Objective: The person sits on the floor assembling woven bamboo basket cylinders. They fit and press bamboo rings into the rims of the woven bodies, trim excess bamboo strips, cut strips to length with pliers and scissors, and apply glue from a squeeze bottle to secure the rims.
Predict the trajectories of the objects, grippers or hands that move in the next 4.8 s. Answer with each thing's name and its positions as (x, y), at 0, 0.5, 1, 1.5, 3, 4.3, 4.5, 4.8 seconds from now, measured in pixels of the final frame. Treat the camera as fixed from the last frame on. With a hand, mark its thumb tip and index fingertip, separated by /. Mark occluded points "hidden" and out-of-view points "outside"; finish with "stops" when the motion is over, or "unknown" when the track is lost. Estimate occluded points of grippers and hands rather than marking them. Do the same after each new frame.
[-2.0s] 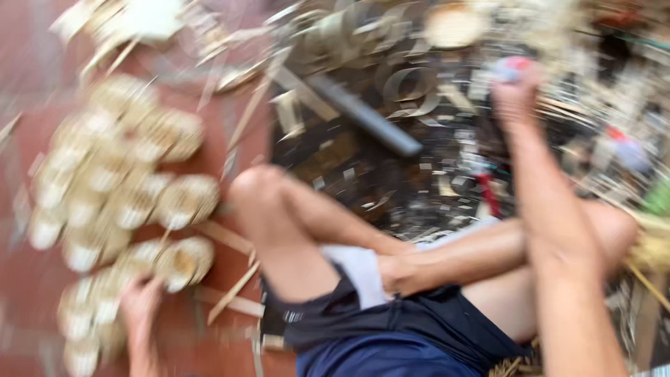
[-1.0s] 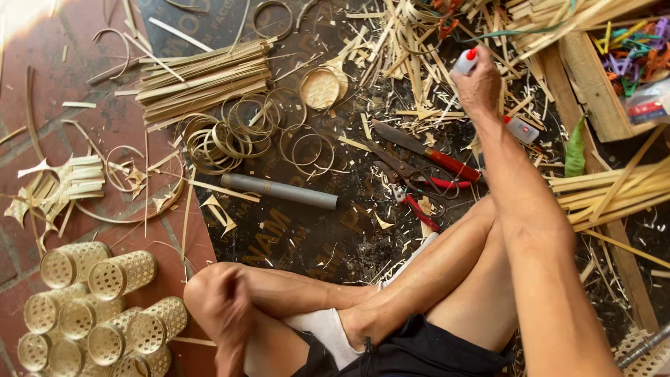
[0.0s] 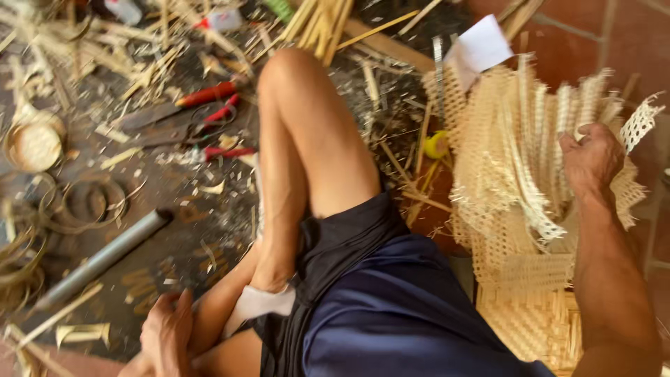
woven bamboo mesh strip: (634, 128) (582, 115) (180, 280) (137, 309) (108, 360) (164, 332) (174, 329) (143, 353)
dark metal scissors: (180, 135) (180, 135) (180, 135) (180, 135) (176, 226) (198, 202) (202, 196) (172, 155)
left hand: (182, 299)/(174, 299) (184, 292)/(175, 293) (200, 302)/(221, 279) (158, 288)/(148, 271) (121, 288)/(125, 251) (182, 263)/(183, 240) (187, 257)/(202, 232) (175, 277)/(178, 268)
right hand: (568, 134)/(585, 130) (584, 117)/(594, 122) (199, 278)/(178, 289) (224, 108)/(188, 77) (198, 247)/(189, 237) (225, 224)/(204, 222) (234, 219)/(210, 216) (200, 164)/(186, 154)

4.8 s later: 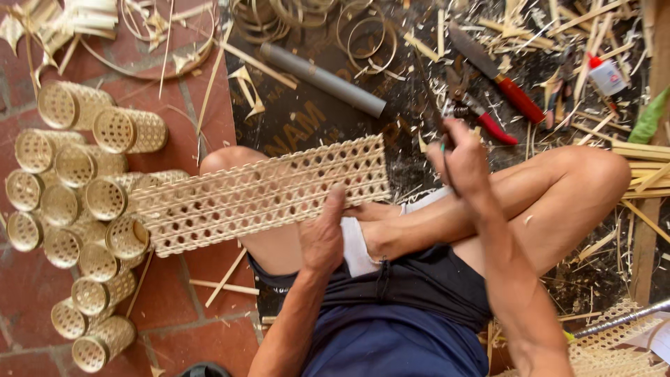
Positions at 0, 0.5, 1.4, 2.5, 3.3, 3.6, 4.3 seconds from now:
woven bamboo mesh strip: (264, 196) (238, 177) (259, 213) (266, 199) (263, 193) (271, 220) (270, 218)
dark metal scissors: (440, 126) (487, 67) (495, 75) stops
left hand: (338, 191)/(341, 183) (302, 172)/(313, 168) (299, 291)/(289, 284) (306, 262)/(314, 257) (301, 261)/(306, 254) (275, 241)/(289, 233) (277, 247)/(284, 238)
right hand: (433, 146)/(436, 128) (467, 89)/(487, 83) (332, 273)/(332, 268) (328, 244)/(324, 250) (233, 133)/(227, 112) (289, 233)/(283, 223) (294, 235)/(268, 208)

